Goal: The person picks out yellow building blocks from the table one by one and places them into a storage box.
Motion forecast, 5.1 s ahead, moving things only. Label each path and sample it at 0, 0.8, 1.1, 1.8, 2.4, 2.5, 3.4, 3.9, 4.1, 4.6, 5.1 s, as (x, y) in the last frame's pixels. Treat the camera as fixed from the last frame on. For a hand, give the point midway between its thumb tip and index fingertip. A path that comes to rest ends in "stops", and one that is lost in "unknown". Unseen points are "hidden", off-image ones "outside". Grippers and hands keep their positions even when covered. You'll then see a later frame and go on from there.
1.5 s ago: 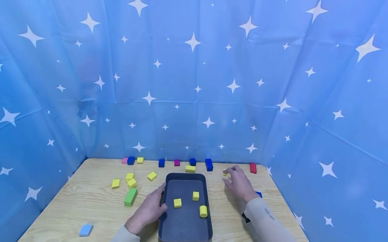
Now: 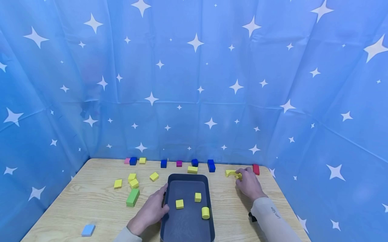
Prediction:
small yellow cube: (239, 175) (240, 177) (240, 178) (234, 179) (225, 178) (223, 178) (211, 177) (206, 179) (205, 181) (201, 184) (201, 186)
right hand: (242, 177) (241, 179) (240, 179) (234, 180) (225, 180) (224, 180) (212, 180) (208, 182) stops

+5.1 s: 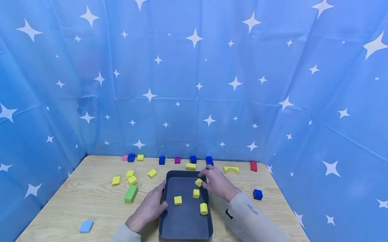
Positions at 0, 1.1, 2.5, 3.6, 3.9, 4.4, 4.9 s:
right hand: (205, 181) (216, 172) (233, 169) (230, 172) stops

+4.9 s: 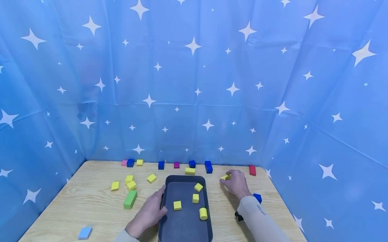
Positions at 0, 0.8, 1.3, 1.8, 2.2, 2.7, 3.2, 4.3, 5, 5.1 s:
yellow arch block: (226, 177) (218, 172) (210, 170) (203, 172) (197, 175) (191, 178) (186, 180) (181, 191) stops
right hand: (229, 178) (219, 173) (210, 172) (203, 174) (198, 176) (193, 179) (187, 183) (183, 187) (188, 178) (189, 176)

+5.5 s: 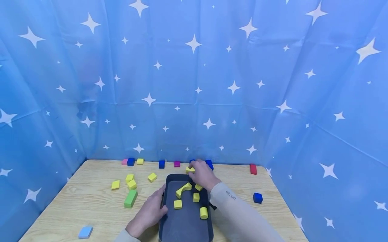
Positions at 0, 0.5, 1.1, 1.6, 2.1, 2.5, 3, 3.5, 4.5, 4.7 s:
right hand: (193, 171) (194, 169) (196, 168) (195, 169) (197, 172) (197, 172) (199, 171) (199, 169) (203, 174) (202, 178)

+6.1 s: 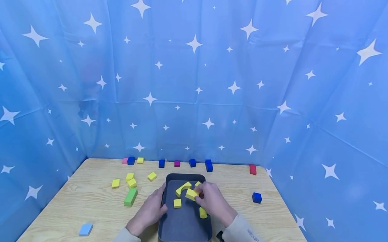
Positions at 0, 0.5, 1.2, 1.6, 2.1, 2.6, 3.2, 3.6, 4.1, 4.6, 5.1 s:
long yellow rectangular block: (192, 195) (190, 203) (192, 207) stops
left hand: (170, 195) (171, 195) (170, 195) (171, 195) (171, 196) (171, 195) (171, 195) (172, 191) (165, 181) (161, 177) (160, 176)
right hand: (199, 196) (196, 202) (203, 193) (210, 192) (211, 196) stops

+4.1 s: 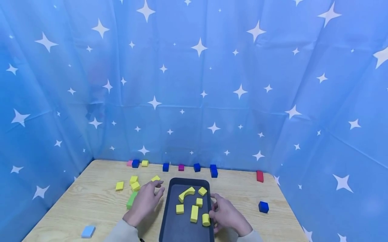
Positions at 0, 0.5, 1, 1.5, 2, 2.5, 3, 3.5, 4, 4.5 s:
flat yellow block: (156, 179) (156, 179) (156, 179) (159, 181) (159, 183) (158, 184) (160, 180) (169, 180) (172, 184) (175, 186)
left hand: (168, 185) (165, 181) (163, 179) (165, 183) (165, 186) (165, 185) (168, 180) (176, 180) (181, 184) (184, 188)

